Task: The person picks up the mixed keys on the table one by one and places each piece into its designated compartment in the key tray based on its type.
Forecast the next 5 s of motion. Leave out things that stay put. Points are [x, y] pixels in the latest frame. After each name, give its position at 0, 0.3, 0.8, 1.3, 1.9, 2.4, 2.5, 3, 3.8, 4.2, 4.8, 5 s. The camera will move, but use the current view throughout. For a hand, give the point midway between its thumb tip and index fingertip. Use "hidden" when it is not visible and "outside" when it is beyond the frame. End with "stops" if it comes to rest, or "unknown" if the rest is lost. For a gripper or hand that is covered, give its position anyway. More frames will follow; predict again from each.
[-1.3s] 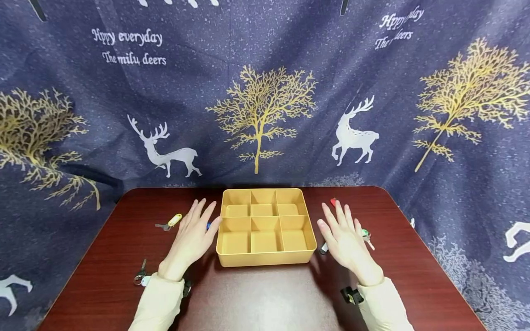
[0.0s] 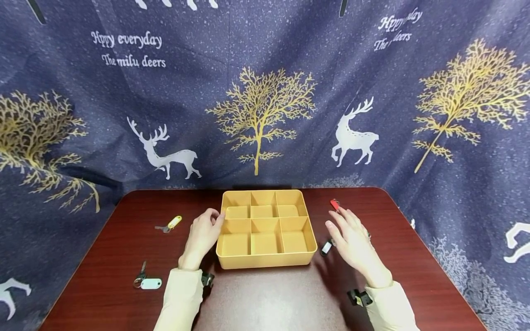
right hand: [329, 218] [337, 221] [364, 225] [375, 228] [368, 244] [369, 240] [370, 241] [371, 243] [374, 249] [376, 246] [374, 238] [371, 234]

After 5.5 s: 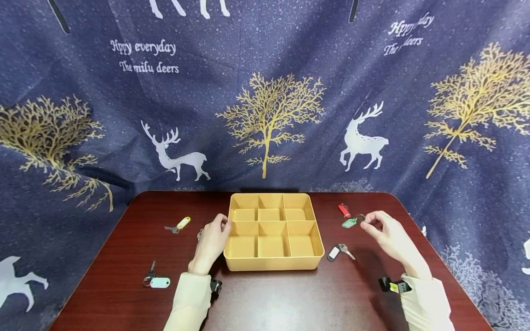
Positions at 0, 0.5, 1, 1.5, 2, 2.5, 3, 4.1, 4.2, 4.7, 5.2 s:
key with green tag: [353, 222] [331, 220] [315, 225] [303, 229] [293, 236] [294, 242] stops
right hand: [365, 225] [343, 222] [324, 226] [309, 230] [303, 236] [299, 241] [298, 243] [295, 236] [296, 233] [316, 223] [332, 221]

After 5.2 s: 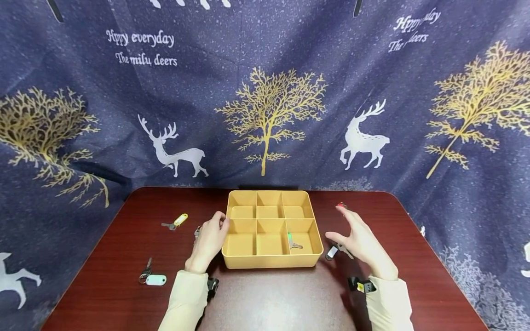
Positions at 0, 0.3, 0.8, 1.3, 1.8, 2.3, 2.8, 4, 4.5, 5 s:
right hand: [331, 221] [342, 224] [354, 233] [353, 247] [345, 254] [346, 255] [346, 256] [345, 258] [336, 255] [339, 259]

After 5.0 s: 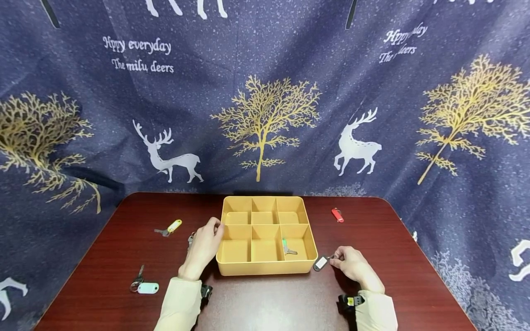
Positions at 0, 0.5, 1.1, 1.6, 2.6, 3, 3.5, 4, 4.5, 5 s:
key with black tag and white label: [324, 262] [324, 263] [329, 261] [330, 257] [332, 250] [328, 249] [318, 238] [315, 219] [304, 207] [297, 205]
right hand: [333, 264] [338, 268] [340, 263] [340, 257] [341, 250] [336, 248] [328, 235] [322, 216] [310, 205] [302, 202]

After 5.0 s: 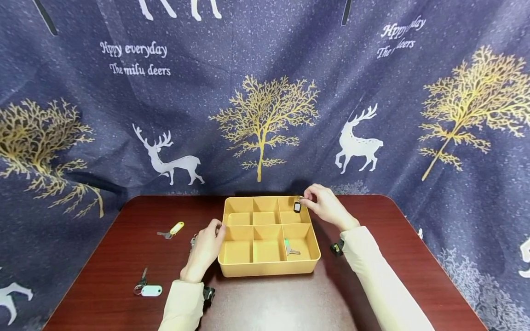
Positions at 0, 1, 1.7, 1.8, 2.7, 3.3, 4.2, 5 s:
key with black tag and white label: [298, 205] [288, 218] stops
right hand: [303, 201] [289, 217] [290, 217] [290, 217] [286, 212] [304, 207] [346, 217] [344, 215]

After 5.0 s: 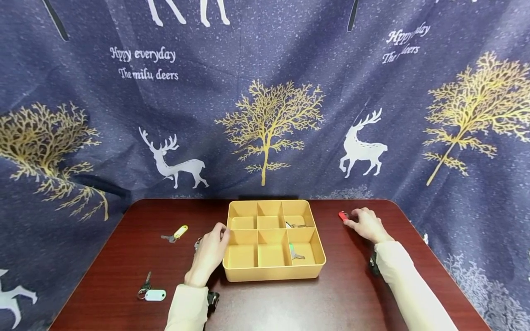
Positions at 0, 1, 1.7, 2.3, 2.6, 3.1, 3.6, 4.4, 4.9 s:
key with red tag: [344, 216] [344, 218] [345, 221] [343, 220] [343, 221] [340, 223] [335, 213] [319, 211] [301, 214]
right hand: [348, 219] [349, 225] [352, 227] [351, 227] [349, 228] [348, 226] [346, 221] [329, 214] [313, 217]

